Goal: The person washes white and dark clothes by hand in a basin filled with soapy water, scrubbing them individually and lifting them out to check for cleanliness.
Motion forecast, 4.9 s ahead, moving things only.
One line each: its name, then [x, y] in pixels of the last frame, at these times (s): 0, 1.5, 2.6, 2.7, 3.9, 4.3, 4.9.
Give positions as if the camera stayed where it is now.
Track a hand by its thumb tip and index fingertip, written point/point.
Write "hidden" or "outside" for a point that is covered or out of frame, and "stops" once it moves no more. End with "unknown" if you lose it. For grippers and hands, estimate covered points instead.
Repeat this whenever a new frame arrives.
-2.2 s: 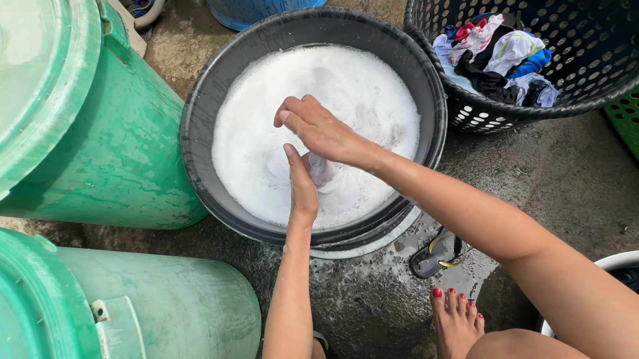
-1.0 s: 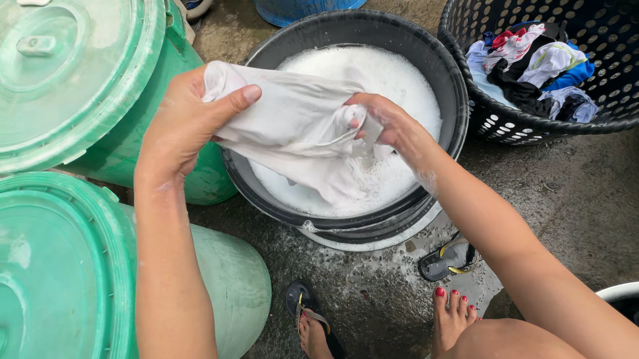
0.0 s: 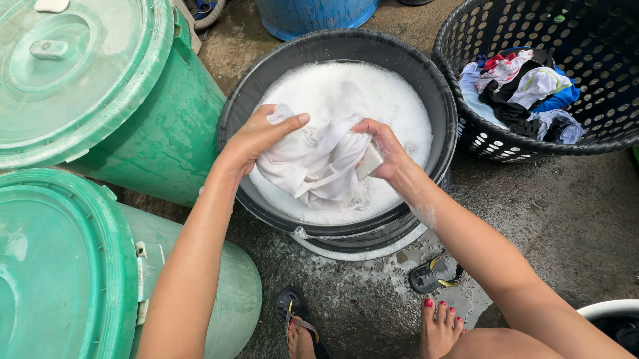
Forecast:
white garment: [315, 163] [346, 151] [303, 143] [322, 157] [313, 161] [302, 166] [306, 164]
pale soap bar: [368, 162] hidden [433, 131] hidden hidden hidden hidden
left hand: [299, 125]/[283, 119] [308, 164]/[329, 155] [247, 119]/[234, 115] [264, 125]/[254, 125] [325, 177]/[316, 178] [328, 148]/[344, 145] [333, 148]/[338, 148]
right hand: [357, 131]/[344, 133] [373, 106]/[354, 111] [399, 91]/[403, 104] [391, 124]/[395, 130] [380, 132]/[383, 136] [333, 179]/[337, 179] [349, 104]/[351, 131]

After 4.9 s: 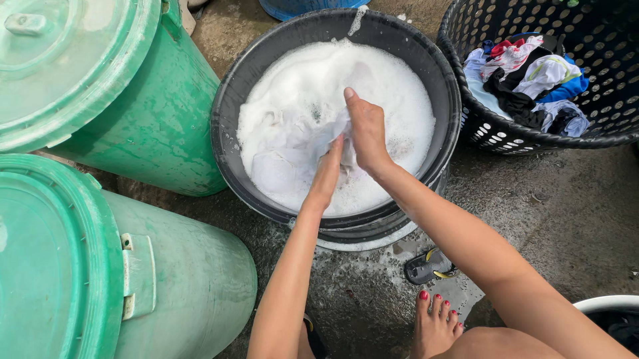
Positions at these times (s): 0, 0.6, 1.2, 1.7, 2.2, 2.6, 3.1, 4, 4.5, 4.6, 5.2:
white garment: [305, 155] [329, 148] [327, 161] [289, 90] [333, 148] [337, 144] [351, 149] [380, 120] [373, 162] [358, 144] [384, 142]
left hand: [332, 139]/[338, 139] [304, 151]/[325, 140] [291, 147]/[311, 146] outside [337, 198]/[346, 182] [315, 163]/[320, 160] [317, 156]/[333, 147] [344, 140]/[354, 135] [359, 116]/[373, 119] [359, 118]/[372, 123] [375, 127]/[377, 135]
right hand: [350, 92]/[351, 121] [299, 181]/[313, 176] [315, 117]/[307, 119] [374, 53]/[372, 54] [348, 159]/[361, 169] [322, 190]/[338, 189] [295, 170]/[294, 158] [413, 29]/[406, 53] [322, 143]/[344, 149] [318, 158]/[349, 166] [408, 102]/[411, 100]

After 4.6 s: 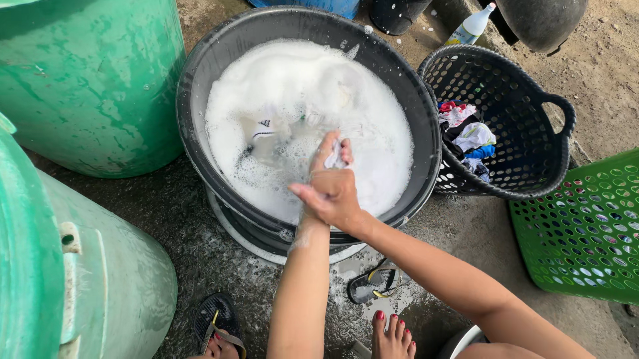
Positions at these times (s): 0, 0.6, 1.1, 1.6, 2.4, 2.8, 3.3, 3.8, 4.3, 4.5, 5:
white garment: [339, 162] [379, 168] [407, 138] [362, 172] [343, 175] [425, 136] [336, 163] [344, 143] [357, 111] [345, 183] [330, 180]
left hand: [336, 134]/[348, 143] [374, 151]/[363, 158] [382, 143]/[379, 141] [342, 132]/[351, 134] [323, 117]/[333, 125] [360, 149]/[361, 154] [331, 142]/[338, 138] [348, 174]/[326, 178] [256, 13]/[307, 35] [294, 128]/[321, 133] [291, 137]/[311, 141]
right hand: [307, 168]/[336, 184] [423, 137]/[422, 136] [449, 81]/[437, 73] [368, 150]/[371, 141] [326, 157]/[347, 146] [506, 86]/[469, 79] [321, 146]/[336, 160] [349, 73]/[360, 74] [434, 115]/[416, 94] [300, 168]/[302, 171] [287, 156]/[296, 174]

